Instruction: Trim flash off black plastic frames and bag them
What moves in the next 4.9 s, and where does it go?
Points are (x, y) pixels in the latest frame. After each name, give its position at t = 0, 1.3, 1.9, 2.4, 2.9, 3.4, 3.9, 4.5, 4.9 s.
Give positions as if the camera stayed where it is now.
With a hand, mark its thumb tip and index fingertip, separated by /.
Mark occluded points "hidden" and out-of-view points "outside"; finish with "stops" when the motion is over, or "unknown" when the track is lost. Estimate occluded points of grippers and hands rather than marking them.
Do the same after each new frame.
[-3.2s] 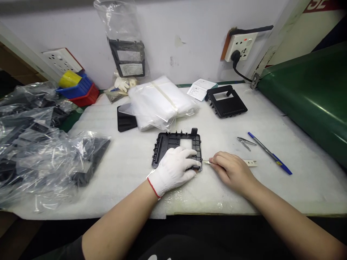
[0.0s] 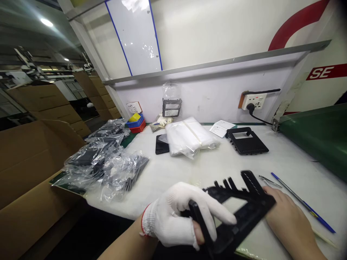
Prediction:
black plastic frame: (236, 213) (195, 173) stops
white-handled trimming knife: hidden (250, 199) (250, 198) (247, 193) (246, 192) (246, 191) stops
left hand: (215, 241)/(226, 232) (213, 195)/(213, 194) stops
right hand: (264, 195)/(259, 191) (227, 189)/(230, 195) (229, 188)/(232, 195) (228, 189)/(227, 189) (228, 190)/(229, 196) stops

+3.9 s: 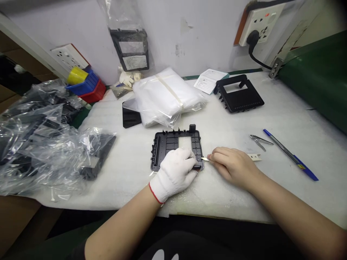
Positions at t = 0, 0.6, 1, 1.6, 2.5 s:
black plastic frame: (174, 146) (174, 146) (173, 147) (172, 147) (145, 162)
white-handled trimming knife: (232, 158) (231, 158) (230, 158) (245, 157) hidden
left hand: (197, 169)/(196, 168) (196, 169)/(196, 168) (198, 169)/(196, 167) (196, 171)/(194, 169) (134, 156)/(131, 151)
right hand: (214, 159)/(211, 164) (211, 157)/(212, 163) (212, 160)/(213, 165) (220, 149)/(220, 148) (153, 116)/(151, 114)

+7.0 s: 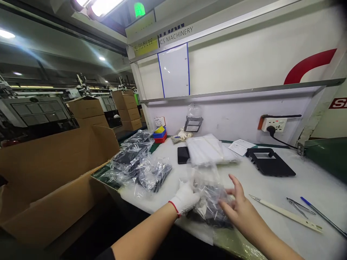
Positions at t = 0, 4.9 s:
black plastic frame: (210, 204) (155, 172)
clear plastic bag: (209, 195) (152, 174)
left hand: (203, 191)/(203, 181) (256, 163)/(270, 179)

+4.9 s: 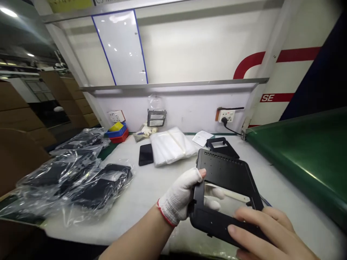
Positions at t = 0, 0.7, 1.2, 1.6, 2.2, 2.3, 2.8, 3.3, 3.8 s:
black plastic frame: (227, 194) (200, 200) (200, 209) (198, 205) (192, 197) (191, 195) (189, 197) stops
metal nail clipper: hidden (238, 184) (238, 184) (238, 184) (238, 184) (238, 184) (240, 184) (193, 201) (187, 205)
left hand: (205, 166)/(216, 179) (185, 198)/(194, 197) (176, 196)/(189, 198) (177, 190)/(180, 211) (169, 175)/(174, 181) (173, 174)/(172, 167) (190, 187)/(189, 174) (189, 195)/(191, 177) (189, 196)/(191, 177)

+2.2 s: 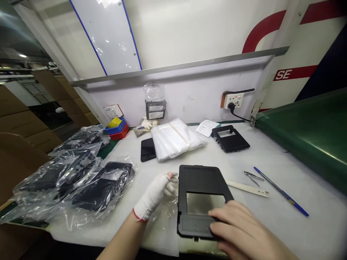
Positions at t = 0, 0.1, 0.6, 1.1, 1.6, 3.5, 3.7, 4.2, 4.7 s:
metal nail clipper: (253, 178) (253, 178) (253, 175) (205, 201) (199, 206) hidden (248, 169) stops
left hand: (173, 171)/(179, 177) (177, 170)/(176, 162) (197, 182)/(195, 167) (197, 191)/(197, 170) (197, 191)/(198, 171) (198, 194)/(198, 174) (203, 213)/(204, 181) (195, 192)/(200, 173) (197, 192)/(199, 171)

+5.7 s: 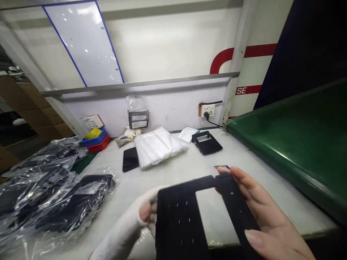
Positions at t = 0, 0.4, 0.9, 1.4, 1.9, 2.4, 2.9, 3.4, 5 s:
black plastic frame: (201, 220) (222, 226) (212, 229) (202, 216) (172, 192) (175, 190) (177, 192) (177, 192) (172, 179)
white-handled trimming knife: (217, 185) (217, 185) (217, 185) (217, 185) (217, 185) hidden hidden hidden (230, 179)
metal nail clipper: (220, 168) (220, 168) (220, 168) (220, 168) (224, 165) (181, 163) (176, 167) (174, 167) (217, 167)
left hand: (157, 196)/(167, 178) (198, 219)/(203, 217) (197, 232)/(212, 219) (185, 216)/(198, 208) (160, 185)/(156, 196) (164, 187)/(159, 175) (166, 189)/(160, 181) (166, 190)/(160, 180) (164, 188)/(167, 190)
right hand: (242, 220)/(231, 172) (249, 211)/(234, 196) (225, 206)/(227, 228) (208, 195)/(209, 207) (222, 167)/(223, 166) (182, 167)/(181, 165) (178, 167)/(179, 170) (176, 168)/(178, 170) (229, 182)/(226, 177)

